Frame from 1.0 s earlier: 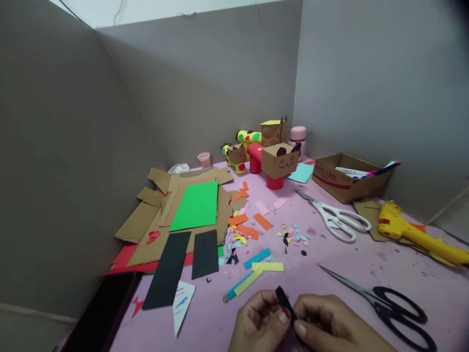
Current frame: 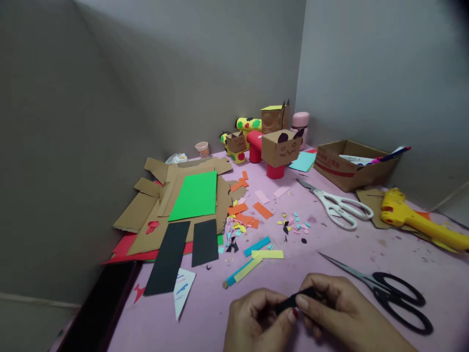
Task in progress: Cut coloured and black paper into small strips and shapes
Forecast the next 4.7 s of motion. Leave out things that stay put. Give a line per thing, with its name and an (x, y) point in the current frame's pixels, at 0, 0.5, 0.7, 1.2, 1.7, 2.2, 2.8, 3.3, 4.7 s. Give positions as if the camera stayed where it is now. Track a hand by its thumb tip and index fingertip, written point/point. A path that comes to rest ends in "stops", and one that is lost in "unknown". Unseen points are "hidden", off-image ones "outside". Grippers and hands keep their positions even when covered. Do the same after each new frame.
black paper strip: (293, 300) (292, 303) (292, 298) (290, 286) (286, 298) (305, 316) (284, 264) (294, 266) (264, 244)
black-handled scissors: (375, 285) (375, 285) (375, 285) (375, 285) (375, 285) (375, 285) (375, 285) (375, 285) (365, 284)
left hand: (294, 310)/(293, 314) (291, 308)/(285, 322) (287, 305)/(282, 317) (286, 285)/(280, 304) (296, 305)/(287, 314) (316, 336)/(307, 347) (294, 267)/(286, 279) (291, 260)/(291, 273) (258, 250)/(258, 255)
right hand: (290, 300)/(305, 317) (291, 308)/(301, 322) (292, 300)/(306, 311) (290, 289)/(305, 307) (283, 283)/(283, 289) (303, 313)/(302, 313) (293, 265)/(301, 280) (303, 266)/(317, 282) (386, 298)/(356, 272)

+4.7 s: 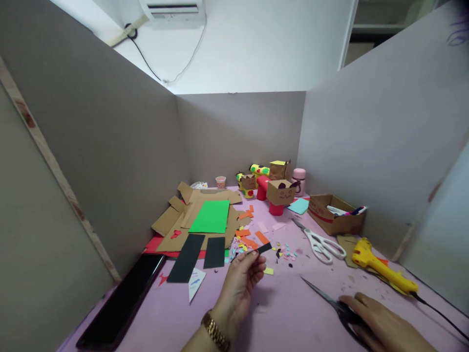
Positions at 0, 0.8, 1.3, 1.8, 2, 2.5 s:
black paper strip: (262, 249) (271, 252) (285, 262) (286, 275) (286, 277) (281, 279)
black-handled scissors: (339, 308) (294, 245) (303, 247) (296, 256) (292, 261) (293, 261)
left hand: (257, 252)/(257, 256) (269, 256)/(270, 261) (272, 262)/(271, 271) (285, 280)/(288, 278) (290, 285)/(292, 287) (285, 272)/(283, 282)
right hand: (352, 320)/(334, 299) (286, 254)/(285, 243) (294, 255)/(295, 241) (289, 263)/(287, 249) (285, 273)/(282, 257) (283, 269)/(284, 252)

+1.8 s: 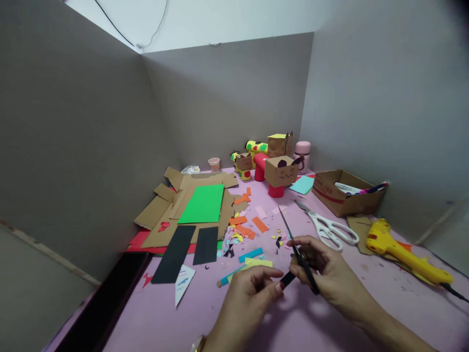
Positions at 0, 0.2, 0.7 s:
left hand: (285, 285)/(289, 280) (291, 293)/(294, 293) (285, 279)/(282, 289)
right hand: (289, 266)/(288, 246) (284, 278)/(282, 257) (283, 271)/(284, 249)

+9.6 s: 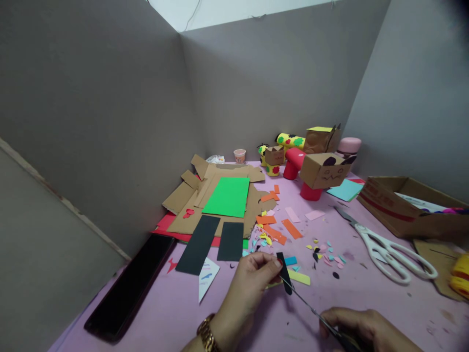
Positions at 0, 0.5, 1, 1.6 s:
black paper strip: (284, 273) (286, 276) (287, 277) (283, 261)
black-handled scissors: hidden hidden (339, 332) (348, 293)

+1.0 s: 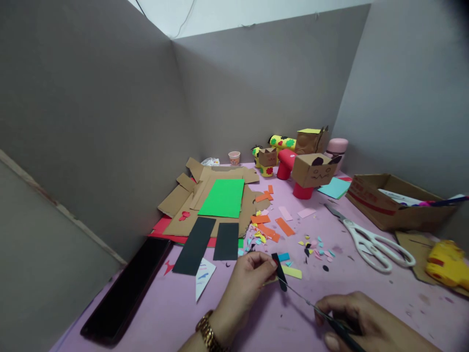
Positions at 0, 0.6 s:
black paper strip: (279, 272) (275, 257)
black-handled scissors: (327, 319) (335, 284)
left hand: (281, 261)/(279, 272) (274, 254)/(271, 262)
right hand: (321, 342)/(328, 347) (323, 299)/(317, 288)

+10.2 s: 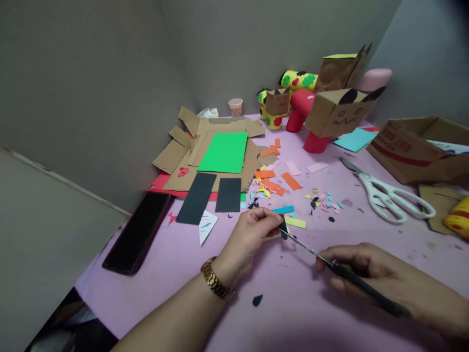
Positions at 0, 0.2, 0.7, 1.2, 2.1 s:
black paper strip: (283, 226) (285, 229) (286, 225) (306, 242) (313, 253)
black-handled scissors: (333, 266) (337, 266) (348, 278) (328, 232) (330, 237)
left hand: (285, 217)/(282, 225) (287, 219)/(285, 228) (289, 219)/(286, 227) (307, 237)/(296, 236) (308, 265)/(304, 259)
right hand: (326, 282)/(320, 279) (331, 281)/(323, 281) (351, 298)/(333, 284) (313, 243)/(309, 224) (318, 256)/(310, 232)

